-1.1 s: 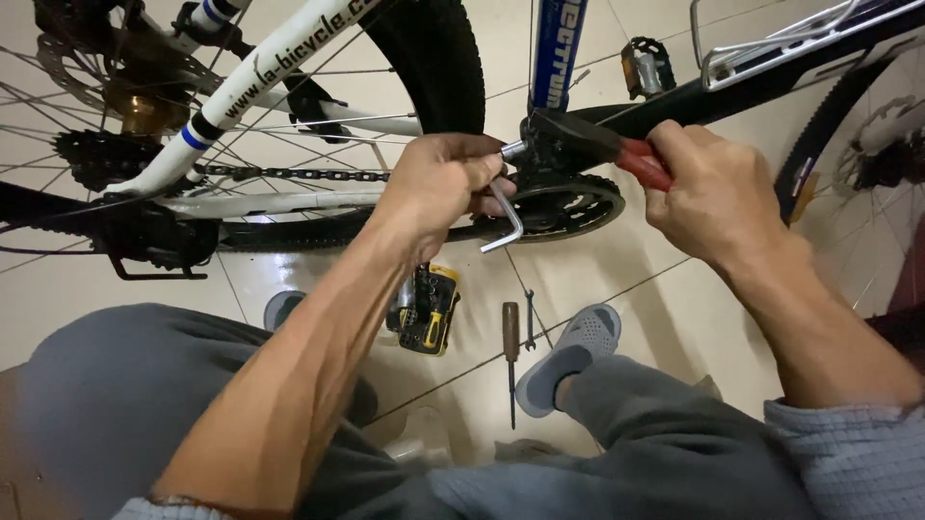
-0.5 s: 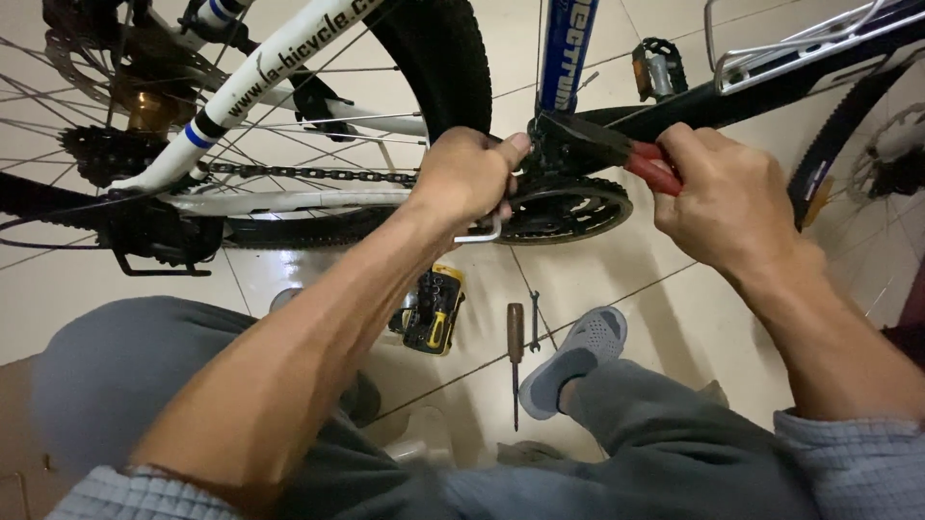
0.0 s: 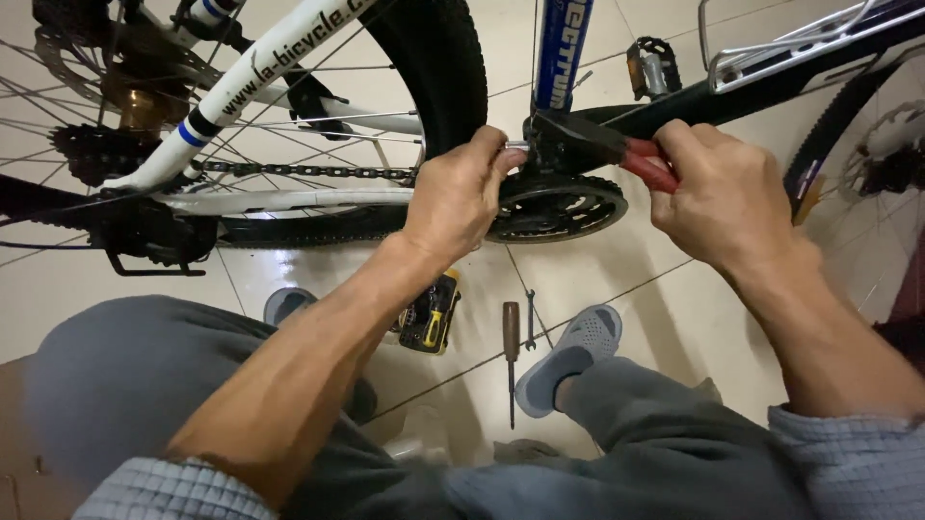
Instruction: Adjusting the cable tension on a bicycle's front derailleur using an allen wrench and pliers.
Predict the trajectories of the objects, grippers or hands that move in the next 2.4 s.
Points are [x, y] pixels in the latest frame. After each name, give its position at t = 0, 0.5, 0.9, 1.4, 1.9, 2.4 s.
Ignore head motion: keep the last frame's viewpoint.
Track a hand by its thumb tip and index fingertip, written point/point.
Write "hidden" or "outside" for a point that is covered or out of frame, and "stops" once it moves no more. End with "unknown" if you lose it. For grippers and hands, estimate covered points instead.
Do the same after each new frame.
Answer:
silver allen wrench: [485, 226] [477, 226] [496, 220] [486, 253] [467, 254] hidden
left hand: [517, 154]/[502, 160] [512, 137]/[518, 167] [516, 133]/[518, 175] [515, 147]/[508, 159] [497, 151]/[493, 172] [471, 345]/[469, 356]
right hand: [655, 179]/[666, 155] [655, 176]/[665, 155] [652, 178]/[663, 152] [656, 178]/[663, 151] [660, 177]/[671, 144] [718, 145]/[685, 143]

